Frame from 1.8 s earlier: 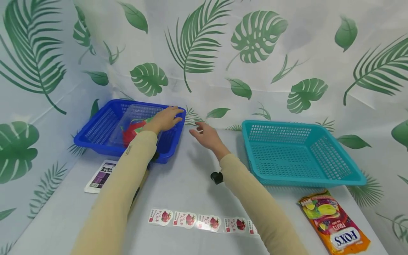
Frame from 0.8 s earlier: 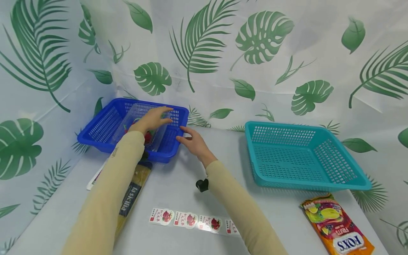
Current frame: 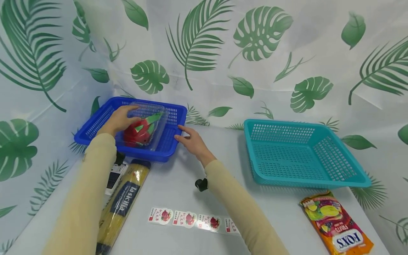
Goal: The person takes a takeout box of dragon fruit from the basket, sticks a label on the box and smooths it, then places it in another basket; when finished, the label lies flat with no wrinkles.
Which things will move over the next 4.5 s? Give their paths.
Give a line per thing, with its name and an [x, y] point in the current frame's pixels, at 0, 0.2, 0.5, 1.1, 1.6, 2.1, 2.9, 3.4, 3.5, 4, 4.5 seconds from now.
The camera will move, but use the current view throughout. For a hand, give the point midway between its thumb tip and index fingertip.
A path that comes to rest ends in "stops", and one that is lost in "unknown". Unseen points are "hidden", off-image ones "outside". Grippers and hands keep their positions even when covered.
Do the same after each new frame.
clear plastic takeout box with dragon fruit: [143, 127] [143, 128] [142, 128] [154, 129] [153, 129] [153, 129] [150, 118] [158, 111] [160, 111] [165, 106] [182, 109]
left hand: [147, 113] [141, 114] [134, 117] [152, 119] [152, 121] [151, 120] [148, 105] [155, 98] [157, 98] [161, 93] [177, 99]
right hand: [184, 130] [184, 130] [184, 130] [184, 131] [184, 130] [184, 130] [185, 129] [195, 115] [195, 112] [193, 105] [210, 106]

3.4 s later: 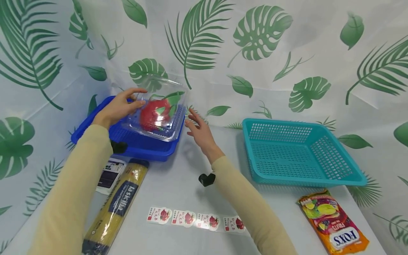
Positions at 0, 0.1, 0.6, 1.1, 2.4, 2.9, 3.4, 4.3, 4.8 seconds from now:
clear plastic takeout box with dragon fruit: [157, 110] [159, 110] [165, 105] [182, 109] [210, 148] [210, 159] [210, 163] stops
left hand: [153, 97] [155, 96] [160, 91] [176, 98] [207, 138] [207, 148] [207, 153] stops
right hand: [194, 114] [194, 111] [193, 104] [209, 105] [236, 140] [233, 150] [232, 156] stops

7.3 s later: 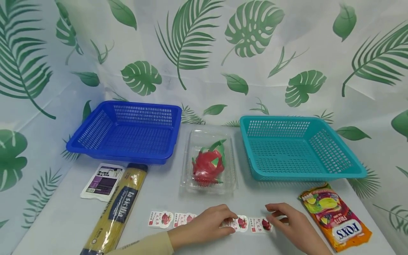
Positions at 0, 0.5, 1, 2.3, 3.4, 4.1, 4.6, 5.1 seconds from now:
left hand: [242, 224] [252, 223] [254, 223] [256, 222] [256, 223] [258, 224] [258, 223] [266, 223]
right hand: [272, 212] [271, 218] [269, 220] [271, 221] [271, 219] [271, 216] stops

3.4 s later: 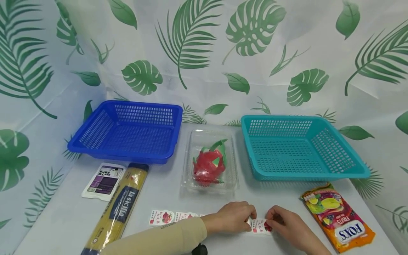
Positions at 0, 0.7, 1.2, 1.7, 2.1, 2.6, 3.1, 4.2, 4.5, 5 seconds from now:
white dragon fruit label sticker: [262, 226] [263, 224] [264, 223] [266, 225] [265, 227] [265, 228] [261, 201] [250, 170] [245, 168] [238, 164]
left hand: [258, 224] [259, 224] [259, 223] [267, 223] [270, 217] [269, 224] [266, 200] [256, 166] [251, 165] [244, 164]
right hand: [272, 220] [272, 216] [272, 214] [271, 214] [270, 214] [270, 212] [276, 190] [262, 168] [255, 167] [248, 164]

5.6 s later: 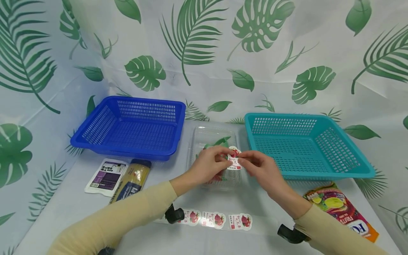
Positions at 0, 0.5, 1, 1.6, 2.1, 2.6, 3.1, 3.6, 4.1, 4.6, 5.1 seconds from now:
white dragon fruit label sticker: [234, 159] [224, 155] [219, 151] [216, 151] stops
left hand: [240, 158] [229, 153] [224, 150] [220, 149] [221, 150] [221, 151] [220, 153] [221, 151] [221, 151] [222, 149] [224, 153]
right hand: [245, 158] [235, 154] [230, 151] [226, 151] stops

